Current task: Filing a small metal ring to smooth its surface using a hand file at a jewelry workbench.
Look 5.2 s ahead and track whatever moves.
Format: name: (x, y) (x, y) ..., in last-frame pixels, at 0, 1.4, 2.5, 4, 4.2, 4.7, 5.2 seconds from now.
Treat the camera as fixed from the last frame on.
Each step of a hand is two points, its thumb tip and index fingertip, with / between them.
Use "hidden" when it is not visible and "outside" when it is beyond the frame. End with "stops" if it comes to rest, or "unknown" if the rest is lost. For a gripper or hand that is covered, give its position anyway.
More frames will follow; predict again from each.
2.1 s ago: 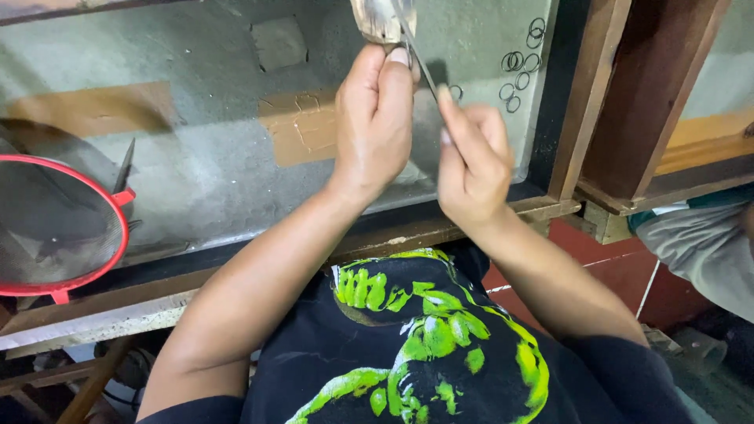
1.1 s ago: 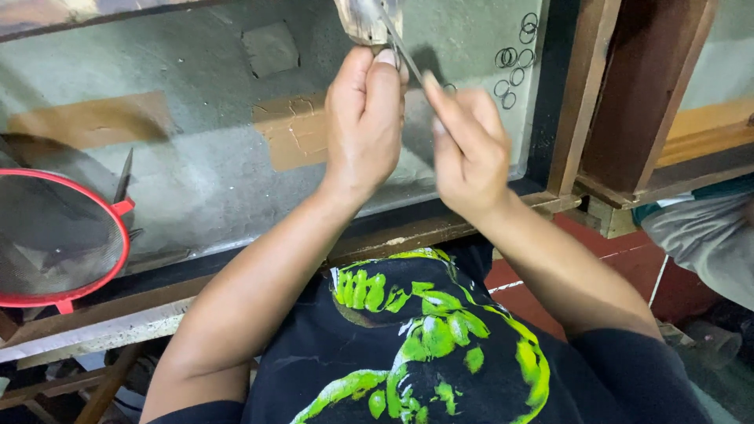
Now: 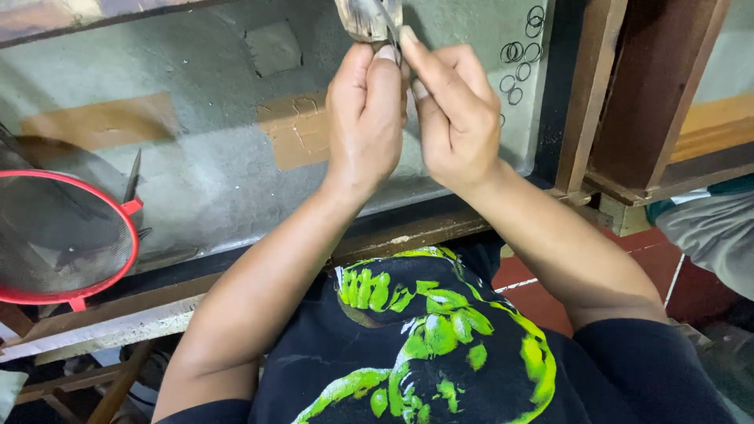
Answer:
flat metal hand file: (391, 25) (395, 31) (437, 96) (413, 60) (403, 39) (407, 42) (398, 37)
right hand: (429, 81)/(414, 40) (426, 87)/(416, 44) (475, 152)/(473, 125) (459, 107)/(442, 78) (441, 79)/(425, 50) (452, 86)/(432, 58) (436, 71)/(417, 40)

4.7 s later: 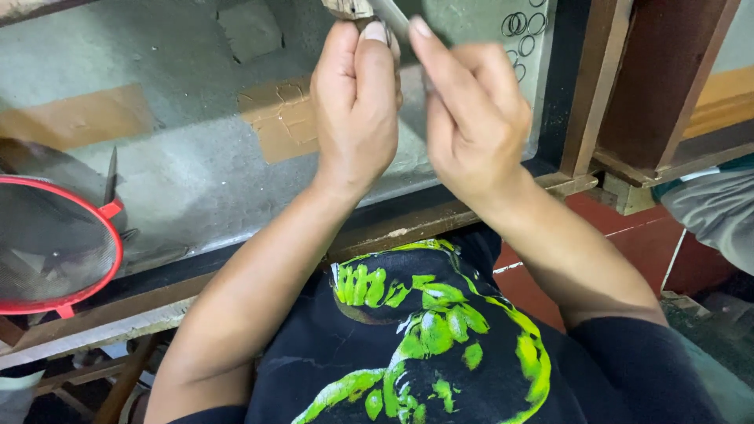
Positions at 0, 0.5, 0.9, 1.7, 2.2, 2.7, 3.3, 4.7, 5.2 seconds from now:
flat metal hand file: (395, 16) (385, 12) (399, 23) (404, 28) (403, 26) (407, 32) (396, 15) (415, 55) (421, 63)
right hand: (448, 66)/(424, 35) (429, 49)/(406, 15) (452, 64)/(428, 35) (451, 66)/(433, 39) (450, 63)/(434, 35) (452, 74)/(436, 42) (451, 55)/(424, 25) (447, 109)/(438, 73) (456, 121)/(447, 88)

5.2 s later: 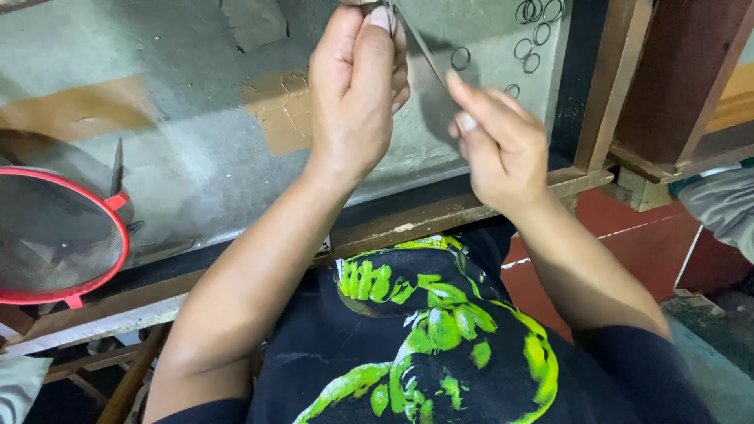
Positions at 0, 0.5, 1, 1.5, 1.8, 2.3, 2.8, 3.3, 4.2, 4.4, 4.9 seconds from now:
flat metal hand file: (429, 57) (495, 31) (509, 48) (524, 46) (534, 24) outside outside outside (417, 22) (420, 48) (403, 10)
small dark metal ring: (390, 16) (438, 85) (449, 116) (450, 115) (459, 87) (417, 37) (387, 30) (392, 27) (385, 18) (381, 17) (379, 13)
left hand: (380, 20)/(380, 54) (441, 84)/(457, 102) (449, 114)/(473, 102) (443, 109)/(458, 104) (445, 107)/(462, 91) (412, 45)/(425, 72) (384, 40)/(390, 74) (385, 36)/(388, 72) (379, 30)/(372, 50) (377, 26)/(370, 50) (374, 24)/(372, 50)
right hand: (464, 116)/(456, 82) (477, 101)/(469, 74) (466, 125)/(487, 93) (461, 123)/(476, 114) (470, 99)/(485, 93) (447, 54)/(446, 47) (404, 33)/(400, 41) (405, 20)/(401, 42) (445, 106)/(446, 46) (451, 123)/(448, 74) (440, 96)/(432, 45)

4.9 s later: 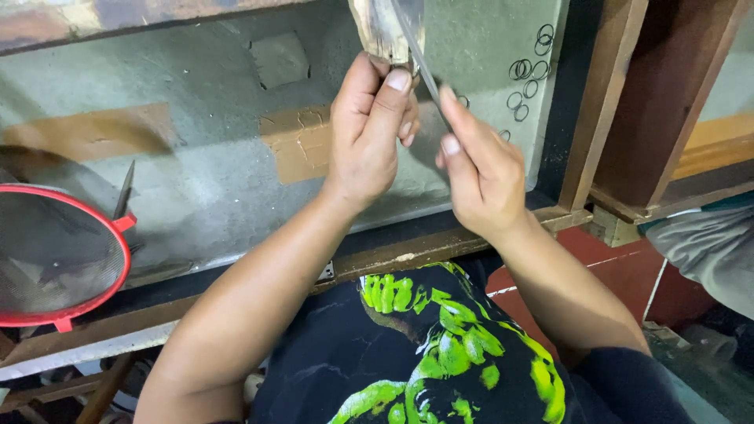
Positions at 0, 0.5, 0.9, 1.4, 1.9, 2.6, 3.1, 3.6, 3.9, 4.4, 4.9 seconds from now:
flat metal hand file: (422, 65) (422, 68) (409, 37) (414, 49) (421, 64) (419, 54) (419, 52) (414, 41) (442, 107) (455, 126) (450, 121)
left hand: (402, 78)/(397, 98) (400, 76)/(399, 97) (401, 76)/(399, 95) (402, 76)/(403, 95) (401, 76)/(405, 90) (405, 77)/(408, 93) (404, 77)/(404, 95) (404, 75)/(402, 96) (407, 76)/(404, 97) (415, 80)/(414, 88) (412, 74)/(418, 72)
right hand: (450, 139)/(447, 96) (449, 143)/(447, 103) (433, 111)/(431, 65) (440, 124)/(439, 79) (444, 132)/(443, 97) (445, 129)/(441, 88) (445, 122)/(440, 82) (441, 115)/(437, 69) (466, 167)/(466, 134) (475, 185)/(477, 151) (474, 175)/(477, 147)

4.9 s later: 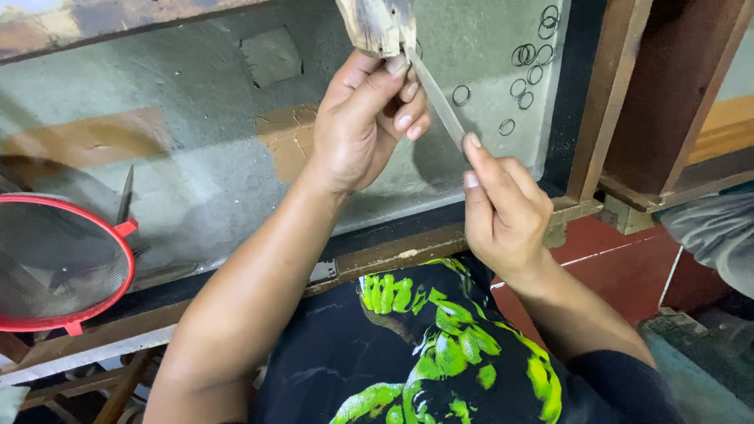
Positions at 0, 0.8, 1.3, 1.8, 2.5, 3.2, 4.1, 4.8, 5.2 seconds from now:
flat metal hand file: (447, 115) (448, 110) (422, 46) (405, 52) (454, 60) (444, 33) (438, 111) (482, 66) (484, 125)
small dark metal ring: (405, 61) (403, 65) (401, 64) (400, 66) (425, 91) (394, 70) (448, 120) (487, 122) (480, 167)
left hand: (403, 70)/(409, 67) (400, 74)/(408, 74) (398, 73)/(408, 74) (397, 70)/(406, 74) (426, 99)/(434, 105) (393, 81)/(392, 79) (447, 122)/(462, 121) (484, 122)/(499, 119) (485, 163)/(498, 168)
right hand: (473, 171)/(474, 142) (473, 168)/(475, 138) (453, 107)/(452, 77) (453, 112)/(442, 86) (440, 89)/(438, 104) (453, 72)/(438, 77) (517, 182)/(507, 203) (567, 202)/(578, 206) (582, 180)/(593, 184)

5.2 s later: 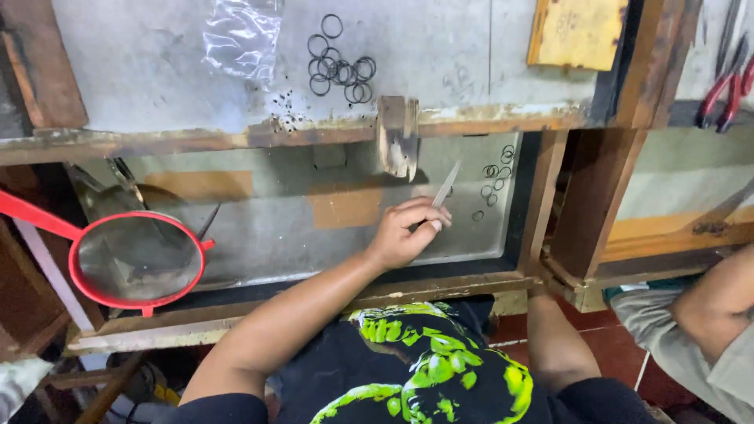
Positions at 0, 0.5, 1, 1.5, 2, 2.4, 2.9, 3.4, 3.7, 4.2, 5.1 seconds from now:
flat metal hand file: (441, 198) (423, 203) (417, 190) (415, 189) (417, 206) (410, 210) (391, 228) (404, 229) (412, 208) (438, 188) (410, 148)
small dark metal ring: (437, 223) (424, 225) (418, 210) (415, 212) (422, 230) (415, 231) (395, 247) (409, 247) (420, 239) (400, 196) (398, 177)
left hand: (441, 220)/(448, 224) (426, 224)/(428, 227) (420, 208)/(421, 212) (417, 209)/(419, 212) (421, 230)/(423, 227) (415, 229)/(418, 231) (396, 248)/(403, 248) (412, 249)/(422, 248) (417, 235)/(431, 229) (396, 195)/(389, 184) (390, 179)/(387, 174)
right hand: (549, 245)/(560, 250) (562, 238)/(574, 243) (578, 240)/(591, 247) (569, 221)/(583, 230) (531, 255)/(544, 263) (448, 288)/(456, 269) (426, 313)/(428, 296) (421, 295)/(421, 269) (408, 250)/(400, 246) (434, 219)/(424, 213) (395, 184)/(400, 175)

